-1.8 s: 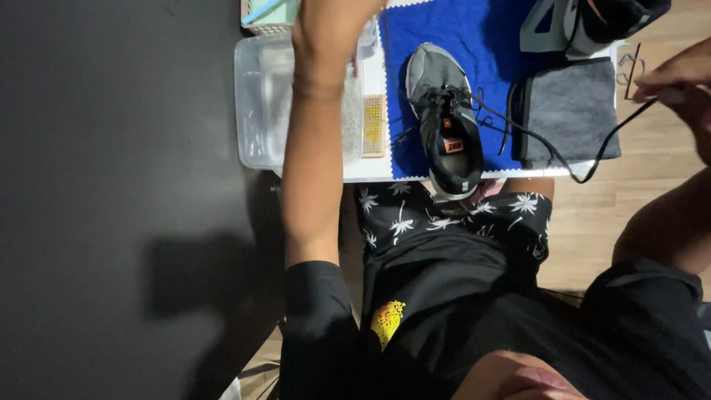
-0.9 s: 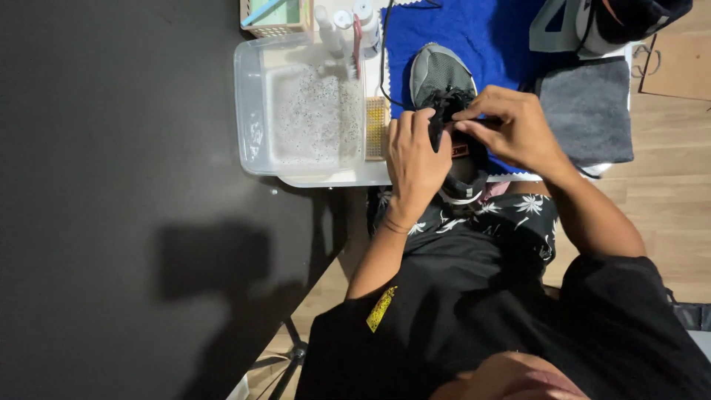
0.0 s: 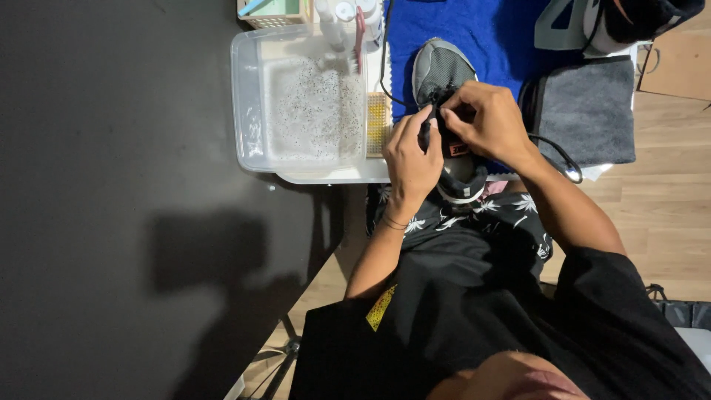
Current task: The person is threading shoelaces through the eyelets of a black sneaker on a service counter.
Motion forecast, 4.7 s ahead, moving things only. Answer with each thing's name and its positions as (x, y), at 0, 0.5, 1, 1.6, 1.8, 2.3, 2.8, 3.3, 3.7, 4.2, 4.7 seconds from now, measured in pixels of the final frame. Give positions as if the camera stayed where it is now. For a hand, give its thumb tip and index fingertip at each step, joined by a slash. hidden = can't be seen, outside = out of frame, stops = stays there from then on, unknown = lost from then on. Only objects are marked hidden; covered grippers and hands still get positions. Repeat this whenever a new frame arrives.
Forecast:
black shoelace: (439, 98) (435, 103) (435, 103) (435, 106) (435, 106) (437, 104) (437, 103) (438, 104) (437, 103) (430, 103) (428, 109)
left hand: (432, 118)/(431, 103) (407, 149)/(404, 125) (408, 132)/(414, 125) (422, 118)/(426, 111) (425, 115)/(429, 108) (424, 115)/(434, 111) (427, 112)/(431, 109) (429, 112)/(433, 109) (428, 108)/(430, 107) (429, 111)/(430, 108) (415, 107)/(420, 111)
right hand: (444, 113)/(446, 110) (445, 109)/(443, 105) (445, 107)/(445, 105) (444, 111)/(444, 104) (443, 110)/(444, 104) (447, 107)/(442, 105) (445, 109)/(441, 105) (443, 107)/(443, 105) (450, 103)/(450, 105) (442, 106)/(432, 98) (438, 115)/(435, 104)

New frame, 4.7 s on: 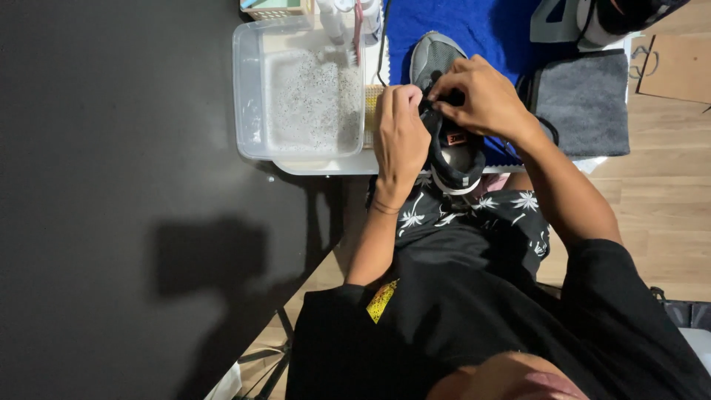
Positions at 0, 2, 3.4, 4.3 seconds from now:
black shoelace: (427, 101) (389, 123) (402, 142) (441, 99)
left hand: (414, 98)/(418, 102) (245, 386)/(253, 387) (207, 170)/(183, 111) (441, 122)/(445, 118)
right hand: (437, 109)/(433, 98) (424, 92)/(397, 106) (484, 71)/(482, 60) (457, 101)/(452, 99)

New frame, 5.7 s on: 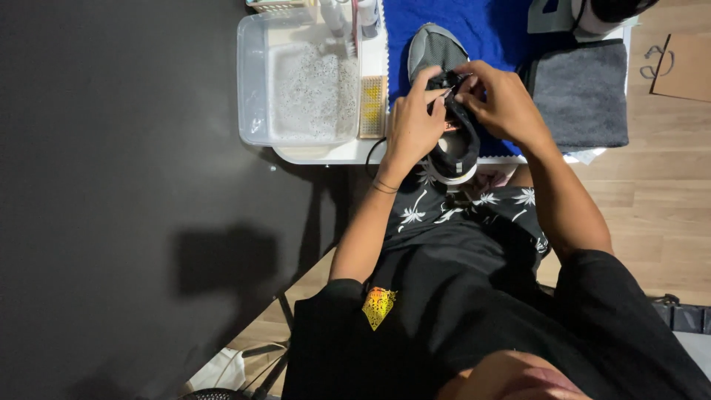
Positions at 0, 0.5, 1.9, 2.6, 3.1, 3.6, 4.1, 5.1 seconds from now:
black shoelace: (450, 84) (456, 78) (459, 80) (460, 78) (463, 75) stops
left hand: (440, 100)/(438, 68) (433, 100)/(441, 95) (446, 91)/(450, 85) (452, 89)/(450, 96) (453, 84)/(456, 82) (445, 90)/(460, 75) (443, 91)/(452, 87) (444, 91)/(453, 87)
right hand: (460, 98)/(454, 73) (471, 84)/(461, 68) (484, 96)/(478, 64) (484, 96)/(474, 66) (482, 77)/(467, 62) (475, 70)/(479, 69) (474, 75)/(470, 66) (487, 69)/(472, 68)

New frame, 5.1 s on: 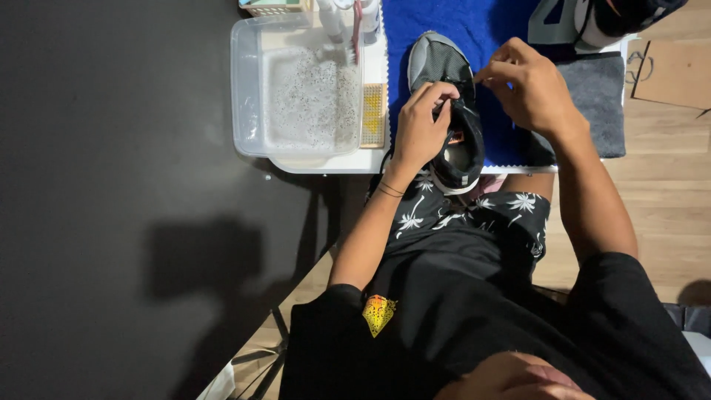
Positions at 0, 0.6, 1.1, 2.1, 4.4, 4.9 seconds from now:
black shoelace: (469, 84) (459, 87) (456, 88) (468, 80) hidden (498, 97)
left hand: (447, 101)/(458, 98) (447, 99)/(457, 97) (450, 98)/(449, 82) (454, 104)/(465, 86) (445, 112)/(462, 62) (450, 123)/(423, 93)
right hand: (490, 79)/(476, 79) (469, 86)/(459, 85) (458, 93)/(459, 86) (478, 75)/(480, 67) unknown

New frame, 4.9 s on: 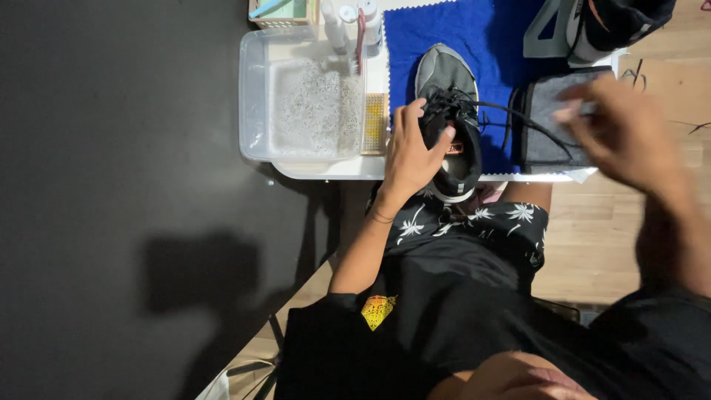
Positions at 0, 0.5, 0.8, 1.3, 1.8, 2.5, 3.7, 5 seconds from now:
grey and black sneaker: (450, 120) (446, 124) (446, 124) (449, 114) (450, 104) (452, 110) (446, 107) (446, 107)
black shoelace: (494, 106) (453, 108) (452, 108) (459, 88) (453, 88) (459, 87) (431, 91) (426, 91)
left hand: (448, 130)/(423, 101) (418, 149)/(414, 138) (414, 138)/(415, 138) (456, 74)/(465, 72) (387, 128)/(390, 98) (452, 125)/(442, 83) (422, 106)/(426, 102) (418, 100)/(424, 100)
right hand: (562, 113)/(564, 97) (485, 108)/(488, 111) (485, 101)/(491, 111) (467, 99)/(458, 90) (618, 86)/(599, 80) (504, 124)/(491, 106) (441, 100)/(437, 93) (446, 97)/(431, 85)

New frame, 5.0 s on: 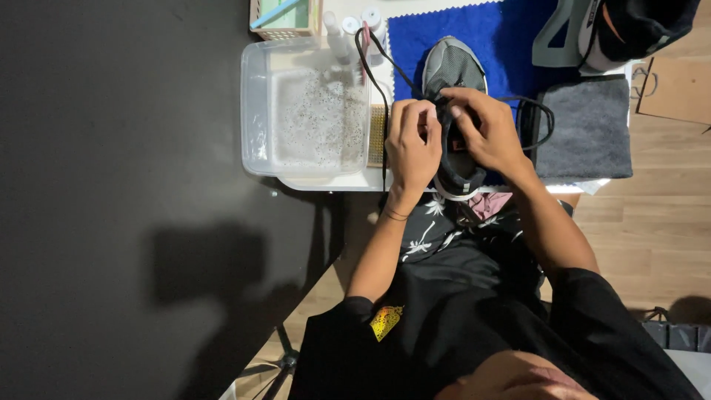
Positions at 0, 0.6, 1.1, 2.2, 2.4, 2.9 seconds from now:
left hand: (427, 110)/(434, 110) (409, 102)/(413, 97) (411, 138)/(410, 124) (425, 109)/(433, 102) (427, 112)/(435, 105) (422, 117)/(433, 111)
right hand: (456, 106)/(441, 94) (442, 108)/(437, 105) (449, 111)/(445, 106) (443, 115)/(442, 111) (443, 115)/(444, 108) (441, 117)/(442, 115)

